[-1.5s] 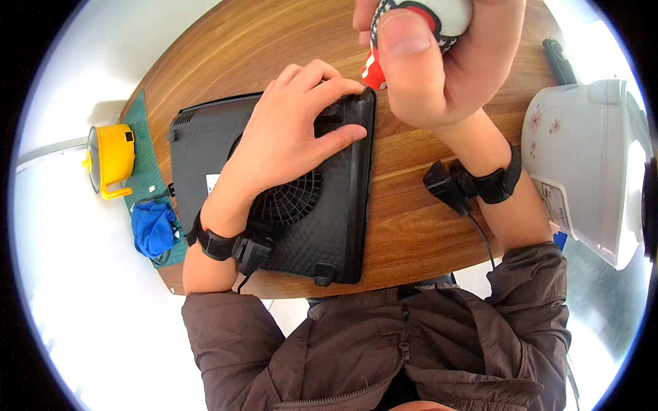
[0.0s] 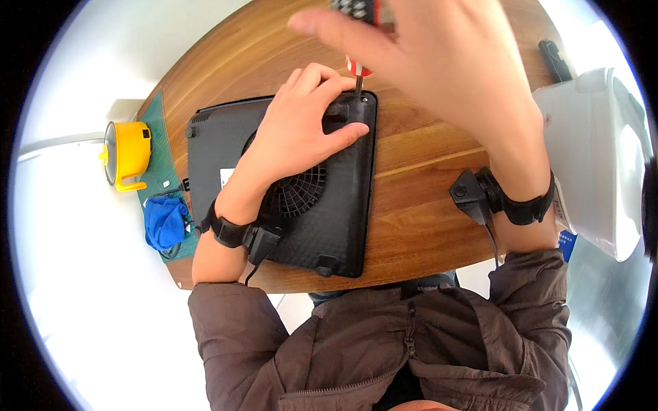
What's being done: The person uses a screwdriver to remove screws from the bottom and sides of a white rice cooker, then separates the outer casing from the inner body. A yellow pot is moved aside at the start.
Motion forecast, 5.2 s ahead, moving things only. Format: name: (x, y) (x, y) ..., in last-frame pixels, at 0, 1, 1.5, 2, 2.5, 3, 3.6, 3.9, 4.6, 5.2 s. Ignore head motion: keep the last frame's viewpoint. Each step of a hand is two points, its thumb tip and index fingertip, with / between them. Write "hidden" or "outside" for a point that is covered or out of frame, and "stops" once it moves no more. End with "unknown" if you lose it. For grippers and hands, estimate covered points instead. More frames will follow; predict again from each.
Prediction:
stars-and-stripes screwdriver: (357, 51) (423, 128) (416, 138) (416, 138) (416, 138) (416, 138) (416, 138) (416, 138) (416, 138) hidden
black induction cooktop: (283, 187) (269, 191) (269, 191) (269, 191) (269, 191) (269, 191) (271, 200) (276, 196) (262, 204) (189, 165)
yellow pot with glass lid: (126, 154) (126, 154) (134, 136) (123, 133) (237, 137) (118, 173) stops
left hand: (359, 125)/(355, 86) (171, 205)/(163, 195) (135, 149)/(142, 156) (103, 177)/(111, 176) (164, 236)/(171, 224) (173, 246)/(175, 222) (213, 216)/(196, 206) (214, 204)/(199, 194) (209, 212)/(198, 198) (180, 207)/(169, 205)
right hand: (323, 11)/outside (399, 88)/(422, 69) (444, 132)/(469, 80) (412, 210)/(413, 174) (383, 216)/(391, 171) (351, 260)/(365, 191) (356, 259)/(377, 188) (346, 242)/(375, 178) (343, 236)/(350, 177) (237, 120)/(206, 76)

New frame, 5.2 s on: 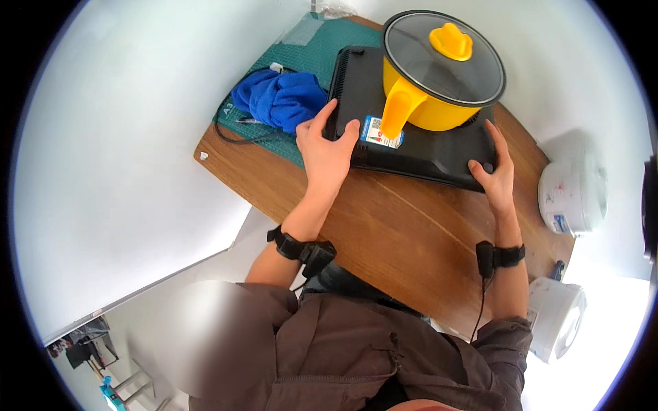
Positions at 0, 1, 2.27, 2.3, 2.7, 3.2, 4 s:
stars-and-stripes screwdriver: hidden hidden hidden hidden (507, 250) (509, 247) (514, 220)
black induction cooktop: (413, 125) (336, 73) (334, 58) stops
left hand: (352, 123)/(332, 105) (341, 134)/(315, 99) (342, 118)/(332, 95) (340, 116)/(331, 95) (399, 145)/(409, 134) (507, 222)/(516, 219) (573, 314)/(579, 314)
right hand: (474, 163)/(486, 123) (393, 48)/(409, 40) (451, 155)/(445, 136) (466, 159)/(459, 142) (499, 245)/(519, 232) (511, 232)/(519, 215) (505, 218)/(513, 204)

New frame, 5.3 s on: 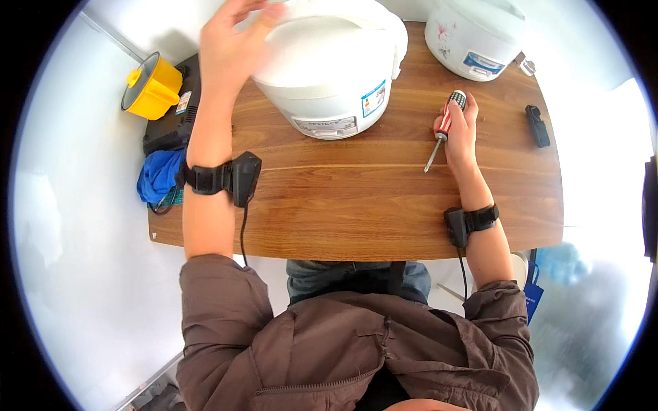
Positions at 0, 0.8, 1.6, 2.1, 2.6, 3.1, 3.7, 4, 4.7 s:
stars-and-stripes screwdriver: (446, 121) (457, 128) (452, 129) (446, 137) (425, 143) (407, 116) (409, 120) (409, 123) (407, 126)
white rice cooker with grey label: (329, 64) (347, 66) (350, 73) (355, 84) (353, 78) (321, 68) (325, 65) (328, 72) (330, 73)
left hand: (276, 2)/outside (258, 76)/(281, 67) (257, 77)/(291, 68) (263, 80)/(290, 68) (266, 72)/(297, 67) (250, 68)/(282, 57) (270, 75)/(285, 69) (268, 74)/(283, 65) (257, 75)/(271, 60)
right hand: (452, 101)/(463, 93) (460, 107)/(464, 94) (454, 105)/(458, 91) (439, 108)/(446, 94) (423, 108)/(416, 99) (403, 84)/(399, 71) (403, 89)/(405, 71) (401, 89)/(406, 74) (402, 91)/(400, 83)

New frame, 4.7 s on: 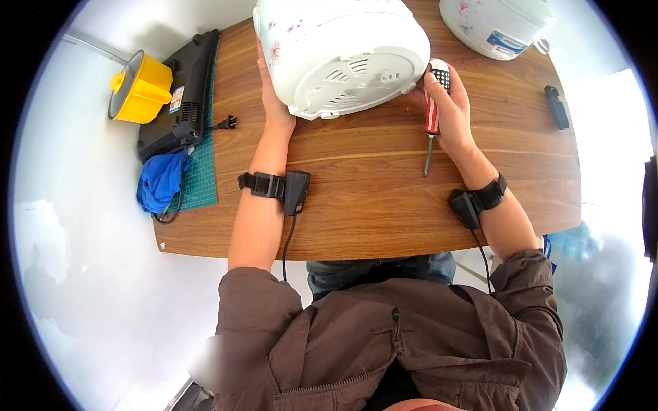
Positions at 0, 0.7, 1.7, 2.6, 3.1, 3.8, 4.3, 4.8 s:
stars-and-stripes screwdriver: (433, 111) (443, 118) (531, 71) (512, 31) (513, 36) (503, 31) (507, 20) (481, 0)
white rice cooker with grey label: (341, 53) (329, 42) (317, 42) (352, 42) (355, 44) (354, 41) (358, 40) (352, 37)
left hand: (258, 62)/(272, 43) (216, 70)/(248, 30) (236, 14)/outside (280, 21)/outside (281, 21)/outside (282, 21)/outside (287, 21)/outside (280, 25)/outside
right hand: (427, 74)/(422, 64) (445, 84)/(441, 48) unknown

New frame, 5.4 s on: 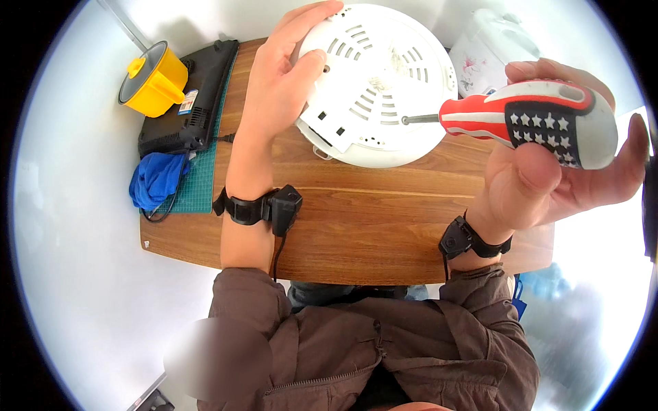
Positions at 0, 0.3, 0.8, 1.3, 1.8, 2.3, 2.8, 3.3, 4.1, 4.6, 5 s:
stars-and-stripes screwdriver: (497, 117) (496, 105) (502, 106) (499, 94) (490, 111) (488, 101) (498, 101) (500, 111) (499, 96) (516, 91) (519, 86)
white rice cooker with grey label: (375, 84) (377, 79) (379, 81) (378, 76) (378, 79) (378, 75) (377, 76) (381, 80) (385, 78) stops
left hand: (319, 61)/(339, 14) (316, 55)/(337, 12) (316, 54)/(342, 13) (320, 51)/(345, 11) (318, 54)/(344, 14) (324, 53)/(348, 11) (323, 50)/(348, 7) (329, 52)/(350, 9) (322, 54)/(340, 6) (325, 52)/(347, 9) (329, 48)/(350, 1)

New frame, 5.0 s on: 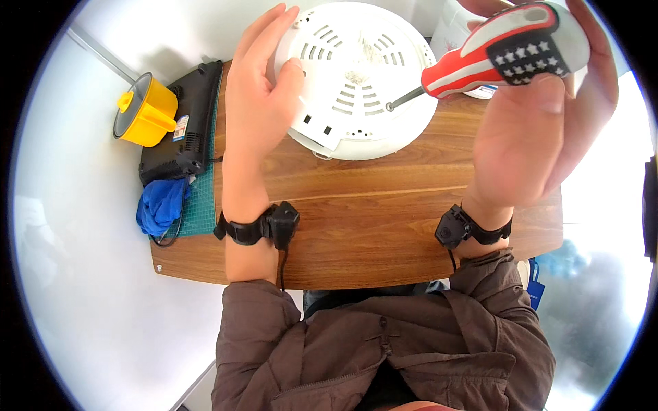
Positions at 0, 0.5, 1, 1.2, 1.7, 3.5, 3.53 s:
left hand: (292, 64)/(303, 13) (365, 110)/(380, 96) (370, 109)/(379, 103) (368, 113)/(378, 104) (360, 107)/(375, 100) (385, 126)/(386, 99) (385, 126)/(386, 99)

